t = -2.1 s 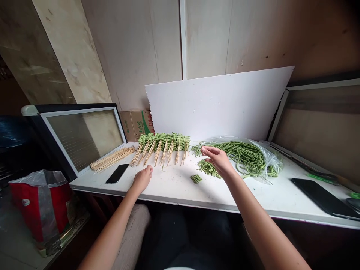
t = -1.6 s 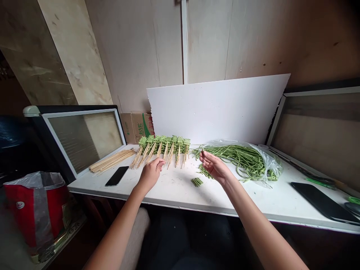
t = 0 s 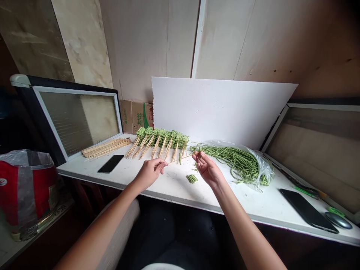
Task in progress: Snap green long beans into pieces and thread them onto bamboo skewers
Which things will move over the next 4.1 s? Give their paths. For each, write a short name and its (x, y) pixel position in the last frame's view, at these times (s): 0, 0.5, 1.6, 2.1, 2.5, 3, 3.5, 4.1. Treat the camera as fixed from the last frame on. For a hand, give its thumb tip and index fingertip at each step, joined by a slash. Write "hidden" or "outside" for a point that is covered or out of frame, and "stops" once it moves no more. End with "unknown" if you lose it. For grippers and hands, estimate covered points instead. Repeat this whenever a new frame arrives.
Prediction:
left hand: (166, 163)/(167, 168) (166, 164)/(167, 167) (161, 163)/(166, 165) (161, 162)/(166, 164) (160, 162)/(164, 165) (162, 162)/(164, 164) (158, 164)/(163, 166) (162, 163)/(164, 164)

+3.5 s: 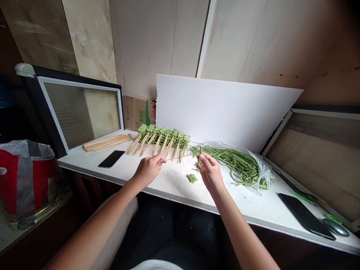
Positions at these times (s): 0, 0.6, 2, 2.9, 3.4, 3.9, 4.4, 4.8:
short green bean piece: (201, 151) (199, 151) (193, 154) (192, 155) (195, 153) (191, 156) (186, 159) (190, 156)
left hand: (159, 161)/(165, 163) (164, 161)/(165, 162) (156, 165)/(163, 166) (156, 162)/(163, 164) (165, 163)/(167, 162) (162, 163)/(166, 166) (160, 167)/(166, 169) (166, 163)/(168, 167)
right hand: (200, 155)/(201, 154) (199, 156)/(199, 154) (192, 160)/(192, 158) (191, 160)/(191, 159) (194, 158)/(195, 157) (190, 161)/(191, 161) (186, 163)/(187, 163) (190, 160)/(191, 160)

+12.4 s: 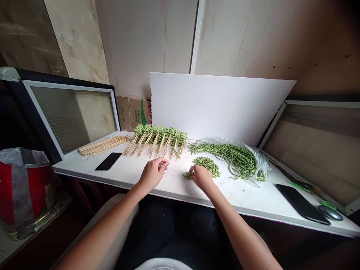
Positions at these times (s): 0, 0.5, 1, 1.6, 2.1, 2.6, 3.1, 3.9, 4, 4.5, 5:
bamboo skewer with bean pieces: (175, 153) (178, 153) (183, 153) stops
short green bean piece: (177, 153) (180, 153) (184, 153) (186, 156) (185, 156) (184, 156) (185, 157) hidden hidden hidden hidden
short green bean piece: (190, 174) (199, 150) (206, 145) (205, 147) (205, 147) (202, 149) (187, 157) stops
short green bean piece: hidden hidden hidden hidden hidden hidden hidden (191, 174) (192, 174) (195, 164) (201, 149)
right hand: (193, 177)/(191, 174) (201, 152)/(198, 152) (208, 146)/(203, 147) (207, 147)/(204, 148) (206, 148)/(204, 148) (203, 149)/(202, 150) (191, 155)/(189, 157) (192, 172)/(193, 173) (192, 174)/(193, 175) (195, 163)/(196, 164) (204, 149)/(203, 149)

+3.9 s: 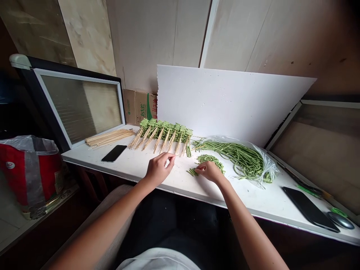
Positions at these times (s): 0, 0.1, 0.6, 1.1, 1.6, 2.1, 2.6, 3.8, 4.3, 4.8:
short green bean piece: (196, 171) (196, 171) (201, 161) (208, 147) (208, 147) (207, 148) (205, 148) (190, 149) (192, 152) (194, 153)
short green bean piece: hidden hidden hidden hidden hidden hidden hidden hidden (198, 171) (208, 148)
right hand: (196, 169)/(197, 170) (196, 170)/(197, 172) (200, 160)/(202, 162) (212, 147)/(210, 147) (210, 146)/(207, 147) (209, 147)/(207, 147) (207, 147)/(205, 148) unknown

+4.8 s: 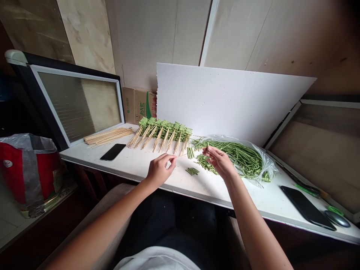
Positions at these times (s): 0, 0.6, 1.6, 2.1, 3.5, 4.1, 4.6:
short green bean piece: (208, 147) (208, 148) (207, 149) (195, 154) stops
short green bean piece: hidden hidden hidden hidden (200, 155) (208, 147) (207, 149)
right hand: (209, 149)/(206, 149) (209, 146)/(206, 147) (208, 148)/(207, 148) (199, 152)/(198, 152) (199, 157)/(200, 157) (210, 147)/(206, 148) (209, 147)/(207, 149)

